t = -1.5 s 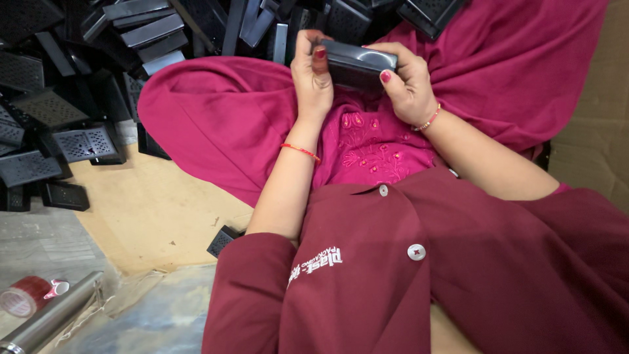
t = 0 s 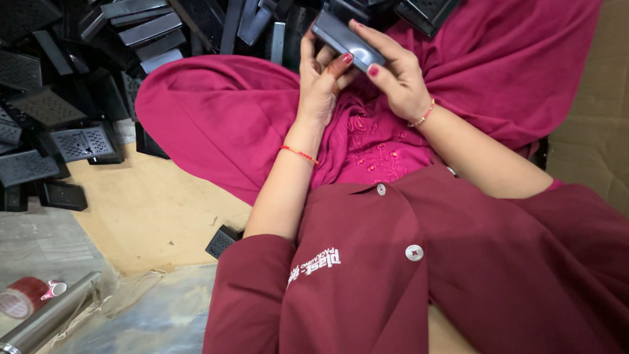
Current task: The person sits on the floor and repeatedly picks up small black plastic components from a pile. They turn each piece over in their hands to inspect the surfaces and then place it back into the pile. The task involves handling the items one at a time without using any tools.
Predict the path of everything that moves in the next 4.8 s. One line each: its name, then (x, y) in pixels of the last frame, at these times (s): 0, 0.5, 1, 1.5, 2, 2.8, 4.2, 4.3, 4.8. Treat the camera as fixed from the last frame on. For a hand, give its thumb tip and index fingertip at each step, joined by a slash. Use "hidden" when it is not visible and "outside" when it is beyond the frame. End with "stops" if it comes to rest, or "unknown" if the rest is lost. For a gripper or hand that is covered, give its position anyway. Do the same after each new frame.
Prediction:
black perforated plastic case: (349, 41) (353, 40) (353, 44) (357, 33) (361, 35) (362, 43) (397, 33) (394, 33) (363, 44)
left hand: (348, 58)/(321, 19) (355, 56)/(324, 13) (354, 59)/(324, 17) (361, 59)/(321, 9) (366, 59)/(327, 9) (359, 77)/(325, 14) (370, 66)/(360, 25) (371, 69)/(356, 21) (354, 52)/(335, 12)
right hand: (369, 70)/(360, 27) (375, 67)/(364, 24) (366, 76)/(362, 27) (382, 58)/(368, 19) (371, 69)/(372, 20) (387, 39)/(376, 4) (429, 7)/(391, 4) (429, 9)/outside (376, 56)/(370, 19)

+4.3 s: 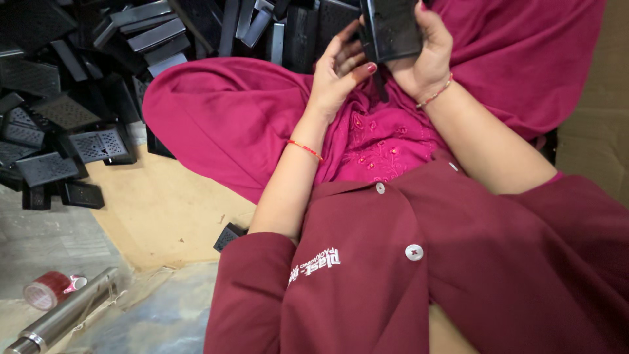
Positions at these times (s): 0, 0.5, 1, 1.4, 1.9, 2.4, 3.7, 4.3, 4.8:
black perforated plastic case: (391, 30) (359, 42) (367, 45) (359, 45) (349, 39) (356, 42) (354, 47) (357, 45) (358, 41)
left hand: (370, 67)/(355, 20) (351, 50)/(333, 12) (355, 52)/(337, 22) (343, 46)/(332, 22) (331, 42)/(328, 29) (342, 45)/(327, 26) (359, 64)/(324, 19) (364, 64)/(328, 23) (345, 47)/(327, 23)
right hand: (424, 4)/outside (371, 54)/(364, 17) (387, 36)/(372, 16) (358, 76)/(361, 22) (358, 72)/(360, 24) (370, 68)/(360, 27) (384, 55)/(368, 14) (376, 42)/(357, 25) (373, 52)/(365, 25)

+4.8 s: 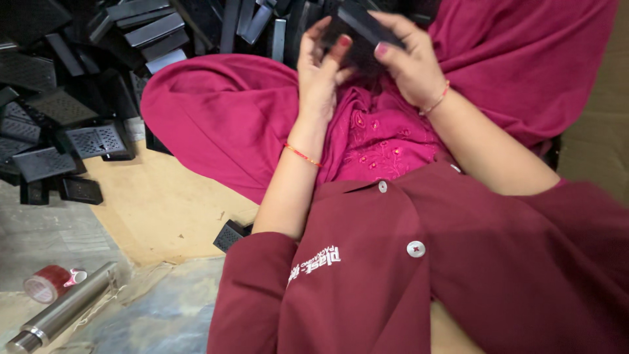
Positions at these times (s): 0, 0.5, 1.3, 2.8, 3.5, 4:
black perforated plastic case: (362, 37) (349, 45) (353, 53) (348, 45) (364, 44) (358, 42)
left hand: (348, 43)/(330, 18) (294, 41)/(331, 5) (315, 38)/(340, 8) (347, 60)/(343, 17) (360, 69)/(347, 15) (358, 63)/(349, 10)
right hand: (378, 49)/(370, 21) (348, 78)/(372, 18) (389, 38)/outside (358, 72)/(351, 22) (369, 54)/(370, 16) (372, 60)/(362, 26)

